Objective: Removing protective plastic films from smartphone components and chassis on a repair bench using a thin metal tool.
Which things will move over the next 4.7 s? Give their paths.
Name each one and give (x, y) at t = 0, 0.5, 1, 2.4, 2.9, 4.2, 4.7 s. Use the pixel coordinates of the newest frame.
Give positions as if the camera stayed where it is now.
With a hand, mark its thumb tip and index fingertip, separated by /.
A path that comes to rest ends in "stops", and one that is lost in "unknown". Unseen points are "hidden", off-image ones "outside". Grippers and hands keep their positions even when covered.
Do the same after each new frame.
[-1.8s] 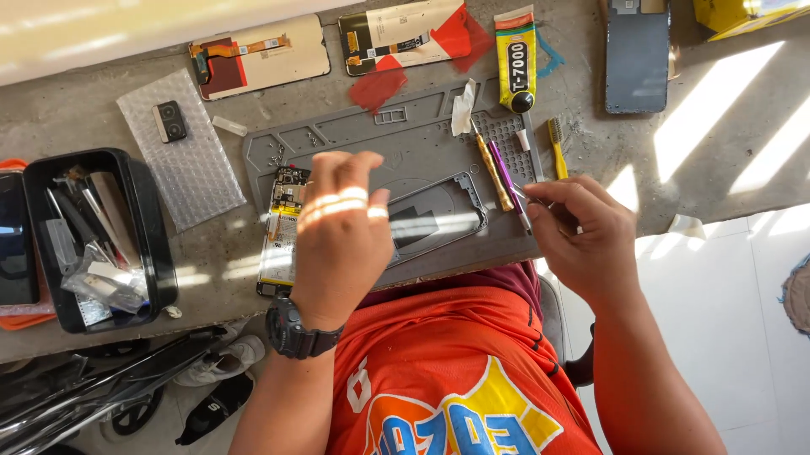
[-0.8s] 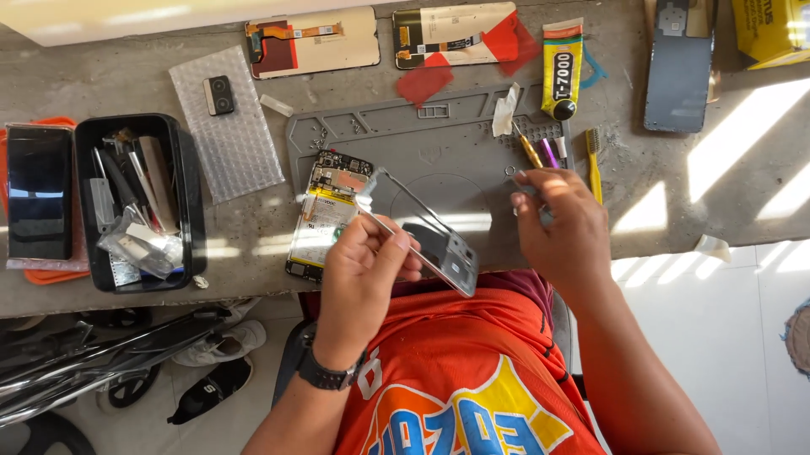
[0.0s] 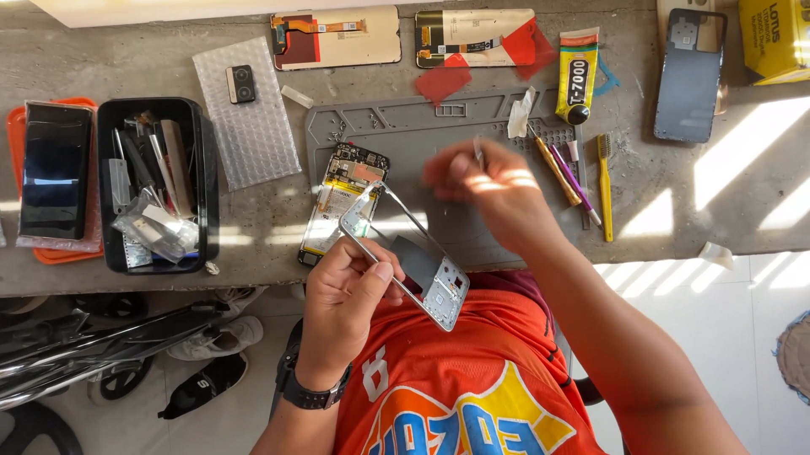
silver phone midframe: (405, 255) (414, 257) (426, 250) (470, 213) stops
metal tweezers: (480, 157) (533, 134) (502, 155) hidden hidden hidden hidden
left hand: (385, 264)/(388, 268) (400, 268)/(403, 270) (412, 262)/(416, 263) (449, 286)/(426, 239) stops
right hand: (456, 160)/(437, 158) (508, 123)/(491, 118) (474, 153)/(463, 153) (443, 220)/(426, 217) (436, 216)/(420, 212) (424, 224)/(417, 215) (429, 225)/(421, 216)

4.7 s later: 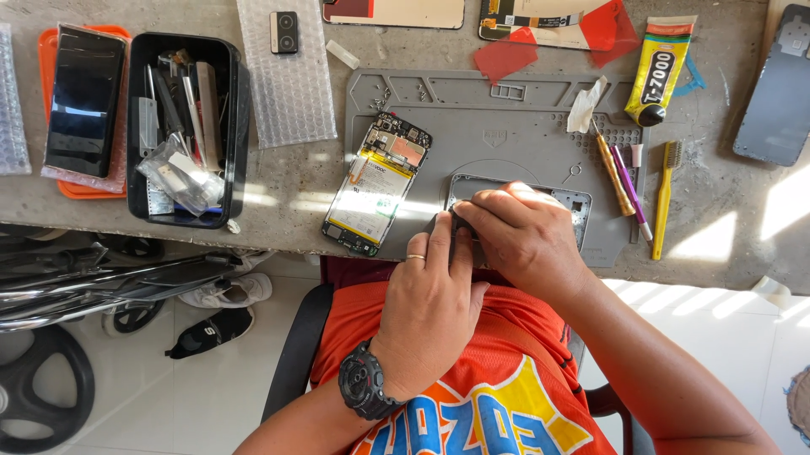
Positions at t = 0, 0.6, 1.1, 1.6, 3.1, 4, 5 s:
right hand: (470, 218)/(463, 207) (470, 214)/(461, 203) (469, 218)/(460, 206) (471, 213)/(462, 201) (476, 193)/(471, 187) (482, 186)/(468, 187) (478, 186)/(465, 185)

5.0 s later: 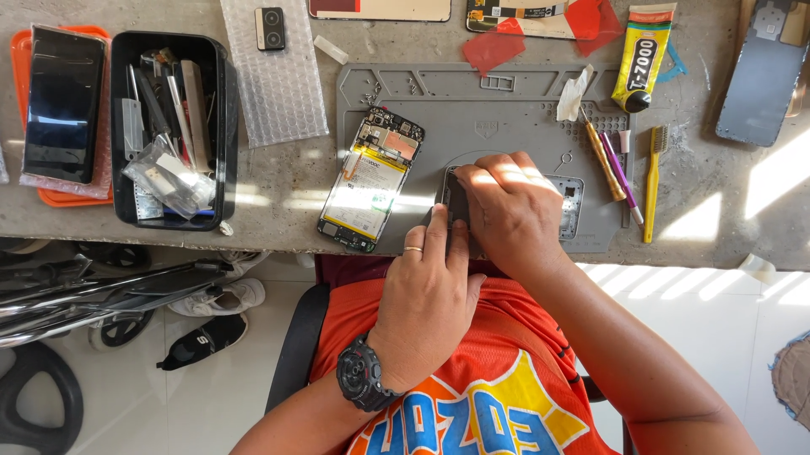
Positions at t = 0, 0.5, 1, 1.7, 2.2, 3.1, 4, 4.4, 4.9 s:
metal tweezers: hidden hidden hidden hidden hidden hidden (473, 242) (406, 269) (388, 272)
left hand: (481, 275)/(461, 224) (481, 277)/(461, 224) (480, 277)/(461, 225) (479, 276)/(461, 224) (479, 276)/(461, 224) (481, 276)/(461, 224) (445, 244)/(447, 223) (359, 254)/(369, 259) (325, 272)/(323, 269)
right hand: (473, 177)/(460, 176) (474, 172)/(464, 172) (469, 172)/(464, 172) (470, 168)/(466, 169) (473, 173)/(464, 173) (474, 167)/(463, 172) (472, 241)/(461, 240) (396, 264)/(382, 259) (374, 266)/(360, 262)

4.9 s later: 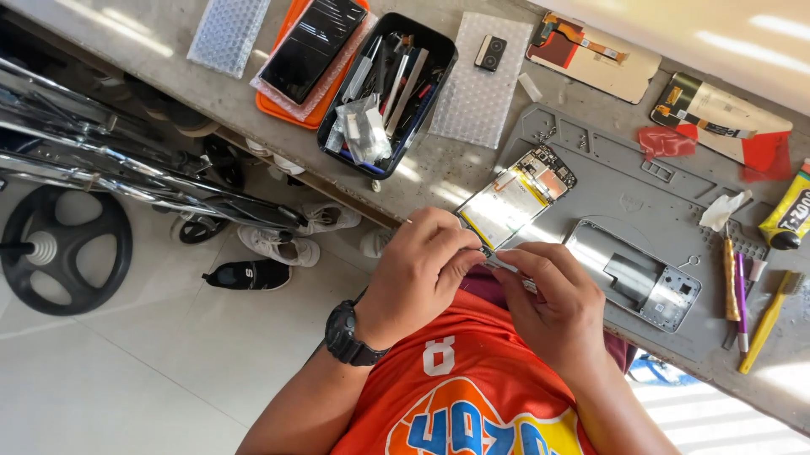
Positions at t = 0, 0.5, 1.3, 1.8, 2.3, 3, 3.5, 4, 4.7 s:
metal tweezers: (519, 276) (549, 270) (778, 327) hidden hidden hidden hidden hidden hidden
left hand: (482, 249)/(478, 246) (506, 235)/(501, 249) (614, 268)/(622, 243) (660, 320)/(687, 280) (647, 313)/(676, 277) (646, 313)/(677, 278) (640, 315)/(676, 278) (648, 314)/(672, 280) (649, 312)/(672, 279)
right hand: (505, 266)/(501, 256) (547, 270)/(546, 268) (767, 329)/(779, 315) (725, 301)/(721, 294) (709, 290)/(702, 284) (713, 289)/(703, 282) (731, 302)/(727, 294) (719, 300)/(710, 290) (718, 292)/(709, 284)

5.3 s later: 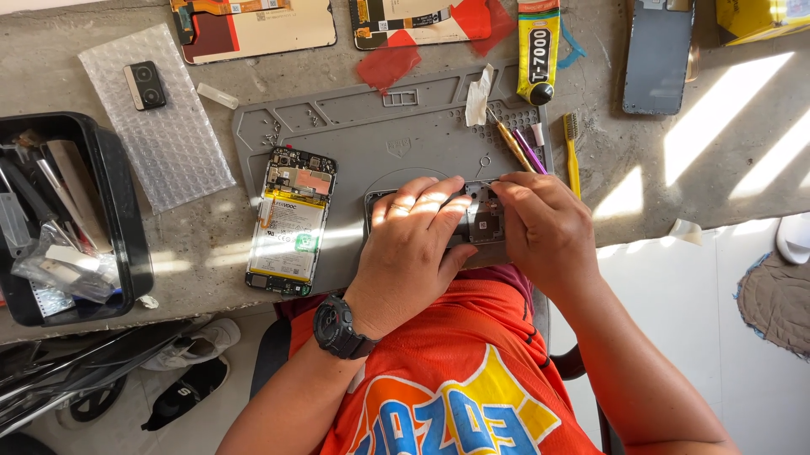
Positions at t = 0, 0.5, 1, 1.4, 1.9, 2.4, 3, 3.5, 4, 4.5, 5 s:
metal tweezers: hidden hidden hidden (518, 187) (518, 272) (550, 250) (569, 242) (549, 251) (520, 248) (539, 206) (617, 168)
left hand: (471, 246)/(466, 206) (471, 246)/(466, 207) (471, 247)/(466, 208) (472, 249)/(467, 205) (489, 267)/(492, 260) (479, 266)/(456, 288) (521, 328)/(543, 307) (505, 332)/(514, 325) (509, 333)/(486, 334) (477, 319)/(500, 305) (474, 307)/(479, 277)
right hand: (514, 192)/(497, 191) (512, 192)/(499, 195) (511, 195)/(494, 192) (524, 191)/(510, 194) (517, 271)/(500, 265) (551, 253)/(544, 249) (565, 238)/(558, 232) (547, 249)/(535, 240) (521, 251)/(509, 242) (545, 211)/(540, 196) (609, 162)/(611, 150)

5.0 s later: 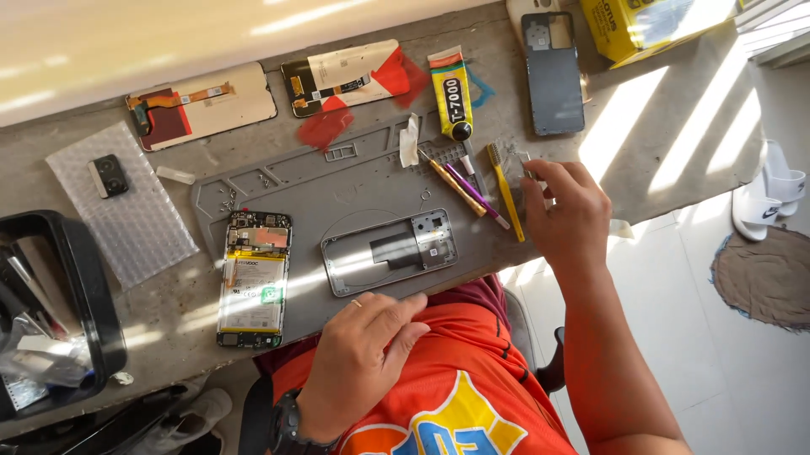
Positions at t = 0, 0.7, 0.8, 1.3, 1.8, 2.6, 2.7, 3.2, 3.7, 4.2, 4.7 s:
silver phone midframe: (390, 253) (390, 253) (389, 249) (389, 249) (408, 217) (342, 234) (339, 233) (343, 228) (359, 216) (376, 220) (407, 208)
left hand: (424, 328)/(423, 299) (355, 300)/(357, 299) (362, 297)/(364, 295) (365, 289)/(357, 295) (349, 306)/(352, 304) (304, 294)/(312, 288) (299, 294)/(308, 287) (313, 285)/(319, 275) (275, 309)/(209, 286) (276, 304)/(245, 298) (240, 309)/(244, 277)
right hand: (528, 180)/(527, 169) (437, 250)/(429, 248) (431, 255)/(424, 252) (433, 248)/(429, 245) (424, 249)/(408, 239) (374, 254)/(352, 249) (371, 253)/(351, 250) (385, 243)/(363, 252) (400, 227)/(376, 223) (414, 223)/(390, 236) (424, 232)/(409, 239)

